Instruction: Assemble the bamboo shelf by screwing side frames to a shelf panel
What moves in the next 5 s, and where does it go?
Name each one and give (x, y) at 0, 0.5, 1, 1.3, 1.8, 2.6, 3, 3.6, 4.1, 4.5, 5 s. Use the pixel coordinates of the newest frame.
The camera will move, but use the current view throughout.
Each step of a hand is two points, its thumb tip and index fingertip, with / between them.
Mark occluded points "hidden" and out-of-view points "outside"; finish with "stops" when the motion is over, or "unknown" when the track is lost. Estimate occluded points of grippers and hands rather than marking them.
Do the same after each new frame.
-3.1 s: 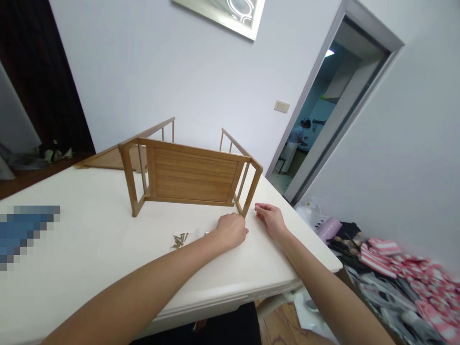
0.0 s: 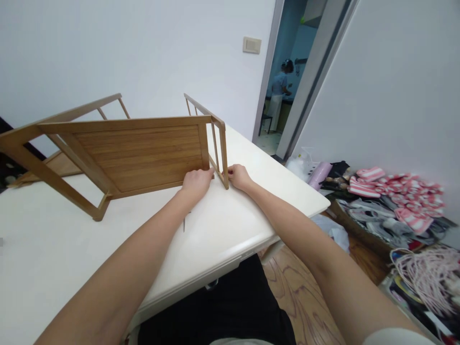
bamboo shelf panel with side frames: (140, 155) (138, 152) (136, 148) (139, 148) (149, 152) (148, 152) (140, 151) (142, 151) stops

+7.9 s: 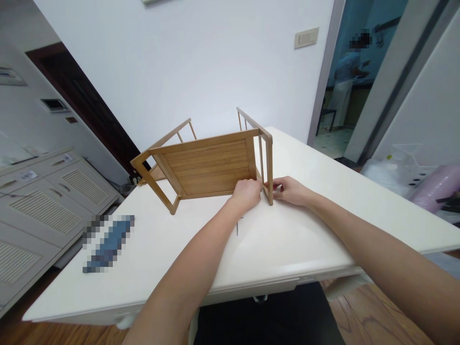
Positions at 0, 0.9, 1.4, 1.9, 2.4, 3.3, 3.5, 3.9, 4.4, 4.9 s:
right hand: (271, 196)/(263, 190) (268, 187)/(266, 191) stops

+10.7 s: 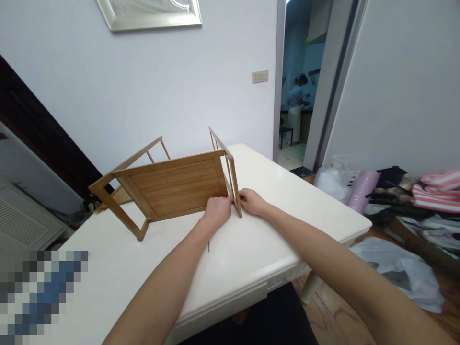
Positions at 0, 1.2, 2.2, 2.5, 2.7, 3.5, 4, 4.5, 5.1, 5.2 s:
bamboo shelf panel with side frames: (175, 187) (174, 187) (175, 187) (174, 186) (174, 186) (176, 187) (174, 187) (185, 185) (203, 182) (204, 182)
left hand: (230, 202)/(230, 202) (230, 202)/(230, 203) (230, 202)/(230, 203) (230, 203)/(230, 203) (230, 202)/(230, 203) (230, 202)/(230, 202) (226, 198)/(227, 198) (135, 220)/(117, 221) (165, 226)/(167, 228) (164, 227)/(166, 229)
right hand: (239, 200)/(237, 201) (238, 200)/(237, 200) (239, 200)/(237, 202) (238, 200)/(236, 202) (238, 199)/(236, 202) (238, 200)/(237, 202) (239, 200)/(237, 202) (243, 199)/(241, 199) (259, 193)/(256, 193) (260, 193)/(256, 193)

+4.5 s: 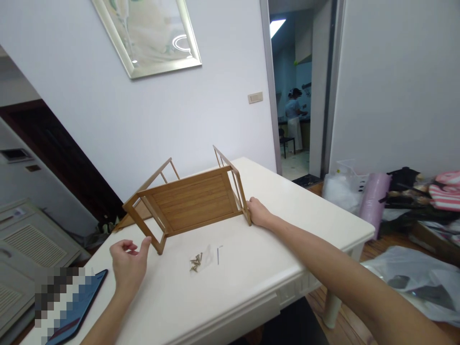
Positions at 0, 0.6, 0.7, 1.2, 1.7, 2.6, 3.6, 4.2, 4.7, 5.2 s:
bamboo shelf panel with side frames: (193, 201) (210, 197) (211, 198) (212, 199) (213, 199) (217, 198) (215, 199) (217, 199) (221, 196) (213, 201)
left hand: (150, 237)/(135, 238) (177, 241)/(178, 243) (176, 242)/(177, 245) (175, 247)/(174, 246) (175, 249)/(174, 246) (175, 242)/(176, 243) stops
right hand: (248, 212)/(246, 211) (262, 205)/(259, 205) (263, 204)/(260, 205) (260, 205)/(261, 207) (259, 205)/(259, 207) (258, 205)/(259, 206) (258, 204)/(258, 207) (259, 206)/(259, 206) (255, 205)/(257, 207) (257, 202)/(258, 203)

